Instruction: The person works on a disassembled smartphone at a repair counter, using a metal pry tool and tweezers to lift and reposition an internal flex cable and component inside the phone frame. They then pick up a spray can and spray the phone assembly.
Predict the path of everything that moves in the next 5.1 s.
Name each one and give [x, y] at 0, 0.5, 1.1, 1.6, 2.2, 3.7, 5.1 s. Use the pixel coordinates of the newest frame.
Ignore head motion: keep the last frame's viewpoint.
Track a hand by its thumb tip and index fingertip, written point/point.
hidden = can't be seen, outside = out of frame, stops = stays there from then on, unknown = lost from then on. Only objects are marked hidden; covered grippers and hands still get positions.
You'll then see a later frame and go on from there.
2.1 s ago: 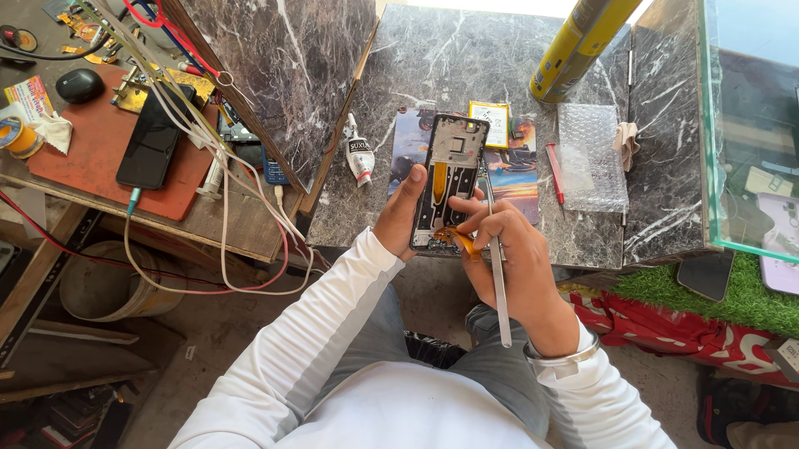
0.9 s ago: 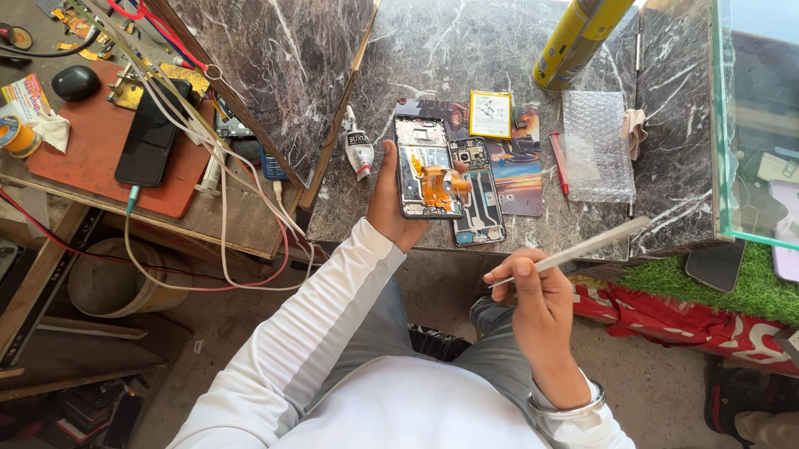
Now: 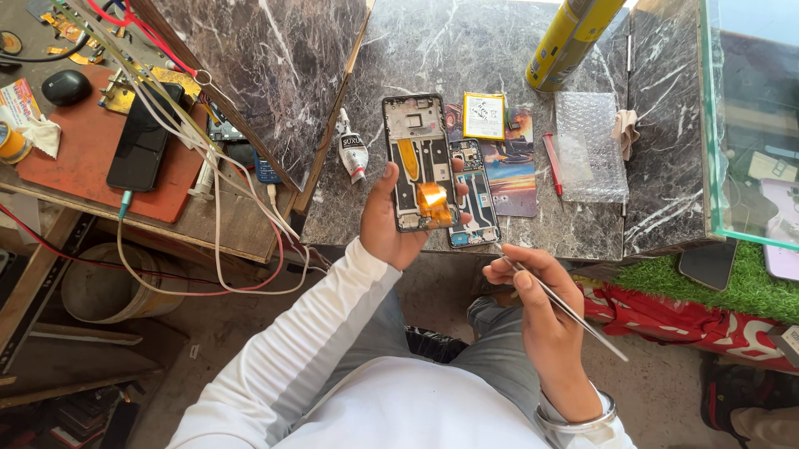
phone frame with orange flex cable: [419, 162] [433, 163] [419, 173] [430, 173] [442, 176] [443, 181] [405, 235]
metal tweezers: [562, 303] [566, 296] [557, 318] stops
left hand: [386, 162]/[441, 148] [379, 164]/[460, 154] [369, 187]/[456, 167] [377, 182]/[462, 170] [392, 175]/[466, 167] [401, 176]/[465, 170] [445, 285]/[403, 183]
right hand: [521, 275]/[514, 252] [518, 270]/[520, 259] [497, 289]/[507, 272] [492, 289]/[505, 275] [494, 289]/[506, 272] [505, 295]/[516, 277] [509, 282]/[517, 271]

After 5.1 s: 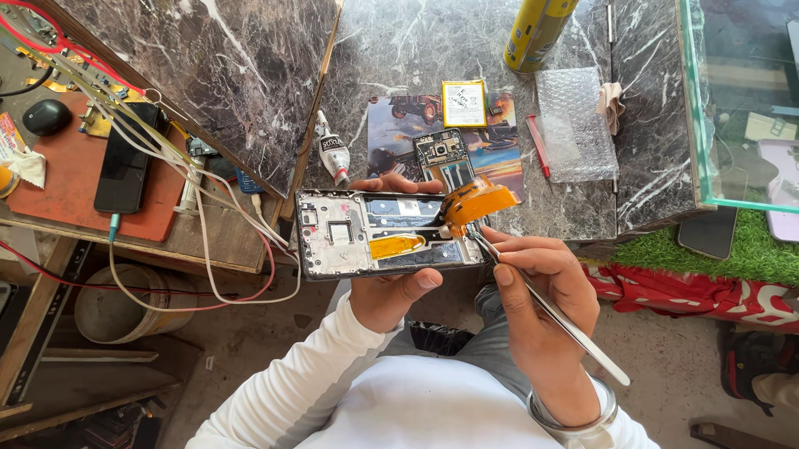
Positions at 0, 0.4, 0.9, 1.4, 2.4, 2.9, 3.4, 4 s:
phone frame with orange flex cable: [390, 233] [390, 239] [396, 245] [386, 216] [391, 204] stops
metal tweezers: [547, 304] [544, 306] [547, 307] [558, 313] [565, 299] [551, 295] [546, 300] [545, 300]
left hand: [432, 280]/[385, 181] [437, 282]/[384, 184] [442, 284]/[390, 193] [412, 253]/[377, 150] [396, 250]/[405, 156] [384, 232]/[402, 155] [383, 235]/[401, 156] [385, 241]/[401, 157]
right hand: [500, 270]/[507, 259] [499, 270]/[509, 256] [496, 265]/[512, 255] [514, 277]/[525, 262] [498, 281]/[512, 263] [491, 271]/[501, 258] [491, 275]/[506, 264] [494, 277]/[509, 264]

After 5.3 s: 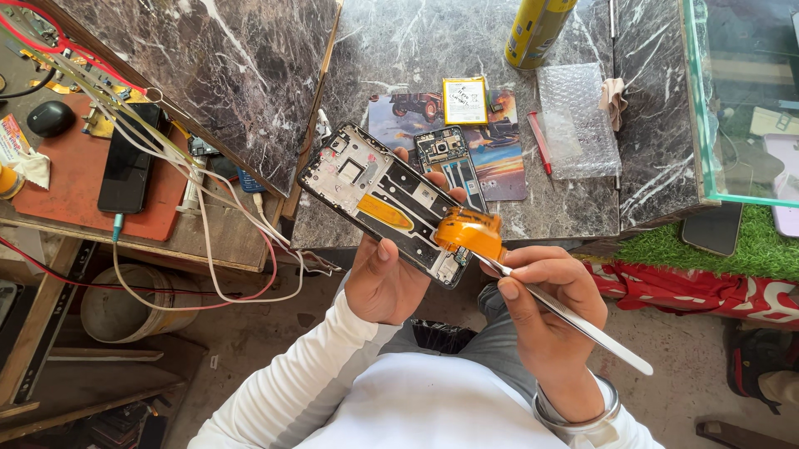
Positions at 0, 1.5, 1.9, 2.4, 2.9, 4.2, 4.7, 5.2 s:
phone frame with orange flex cable: [387, 205] [418, 190] [416, 189] [420, 189] [419, 188] [413, 187] [417, 188] [424, 191]
metal tweezers: [562, 312] [563, 286] [563, 301] [559, 284] [561, 309] [574, 286] [570, 294] [567, 292]
left hand: [386, 244]/[402, 155] [422, 229]/[437, 183] [421, 229]/[438, 182] [421, 227]/[439, 179] [426, 230]/[439, 181] [423, 229]/[436, 182] [425, 227]/[439, 181] [430, 225]/[450, 188]
right hand: [504, 283]/[521, 270] [514, 270]/[512, 262] [504, 277]/[509, 269] [507, 268]/[509, 263] [499, 280]/[506, 276] [524, 266]/[529, 258] [506, 280]/[518, 265] [496, 286]/[505, 268]

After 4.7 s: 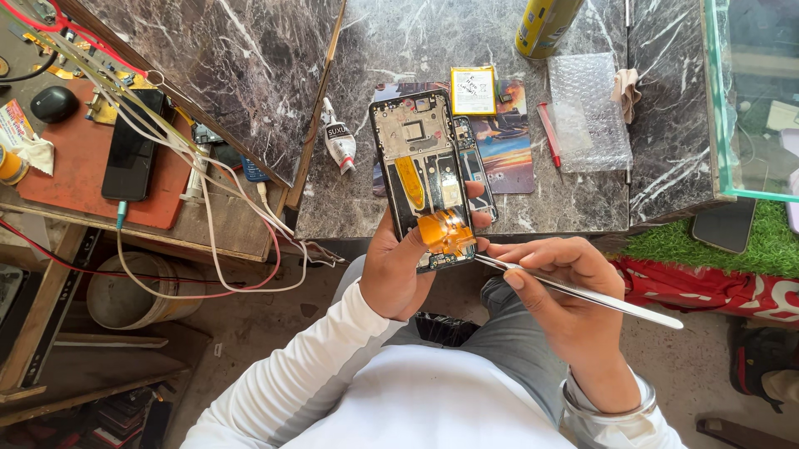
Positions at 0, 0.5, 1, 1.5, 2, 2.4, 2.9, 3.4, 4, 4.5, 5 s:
phone frame with orange flex cable: [423, 180] [430, 183] [427, 183] [424, 179] [385, 187] [379, 193] [383, 205] [383, 222] [387, 233] [396, 241] [396, 240]
metal tweezers: [577, 291] [574, 288] [578, 296] [548, 306] [532, 302] [524, 302] [529, 287] [529, 286] [531, 298] [569, 268] [570, 270]
left hand: [431, 220]/[446, 173] [436, 218]/[457, 180] [435, 215]/[454, 180] [439, 229]/[453, 184] [430, 222]/[431, 173] [385, 234]/[410, 171] [409, 245]/[371, 164] [414, 254]/[377, 172] [430, 263]/[384, 178] [443, 268]/[398, 182] [441, 270]/[401, 180]
right hand: [512, 275]/[525, 260] [502, 281]/[511, 263] [511, 276]/[525, 261] [478, 288]/[494, 273] [482, 285]/[479, 261] [476, 277]/[474, 253] [487, 263]/[482, 244] [490, 261]/[487, 242] [492, 271]/[498, 247] [516, 241]/[511, 228] [505, 239]/[503, 231]

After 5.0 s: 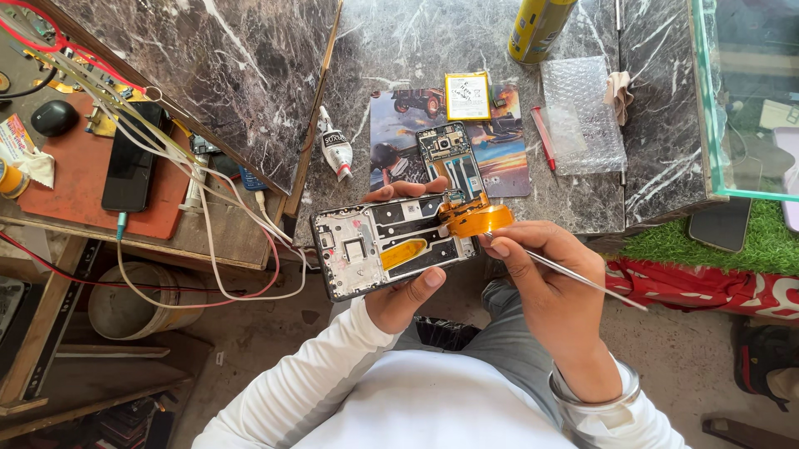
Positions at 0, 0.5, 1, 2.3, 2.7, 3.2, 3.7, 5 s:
phone frame with orange flex cable: [393, 246] [391, 234] [390, 232] [401, 206] [403, 210] [398, 206] [396, 197] [395, 206]
metal tweezers: [567, 272] [567, 261] [569, 248] [557, 271] [553, 264] [541, 268] [568, 274] [551, 288]
left hand: [437, 274]/[397, 186] [427, 265]/[394, 181] [421, 265]/[396, 176] [387, 221]/[420, 168] [389, 223]/[425, 169] [435, 261]/[422, 171] [447, 266]/[420, 168] [447, 271]/[420, 174]
right hand: [502, 242]/[500, 234] [513, 237]/[505, 231] [517, 232]/[507, 235] [500, 257]/[493, 250] [510, 250]/[499, 247] [504, 253]/[491, 253] [536, 254]/[519, 258] [490, 271]/[497, 256]

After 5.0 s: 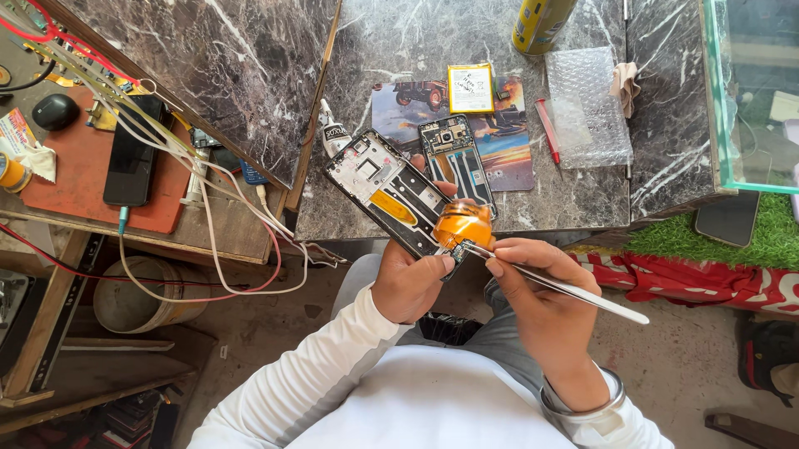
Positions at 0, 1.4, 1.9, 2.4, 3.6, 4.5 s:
phone frame with orange flex cable: [397, 201] [416, 206] [419, 203] [418, 202] [421, 139] [424, 136]
metal tweezers: [554, 283] [599, 281] [640, 291] [608, 293] [487, 216] [461, 227]
left hand: [450, 266]/[422, 168] [442, 283]/[445, 165] [439, 259]/[455, 167] [441, 232]/[456, 173] [431, 158]/[449, 146] [431, 152]/[437, 130]
right hand: [493, 266]/[500, 251] [563, 264]/[548, 264] [565, 279]/[543, 282] [553, 277]/[522, 273] [466, 197]/[472, 181] [463, 202]/[461, 193]

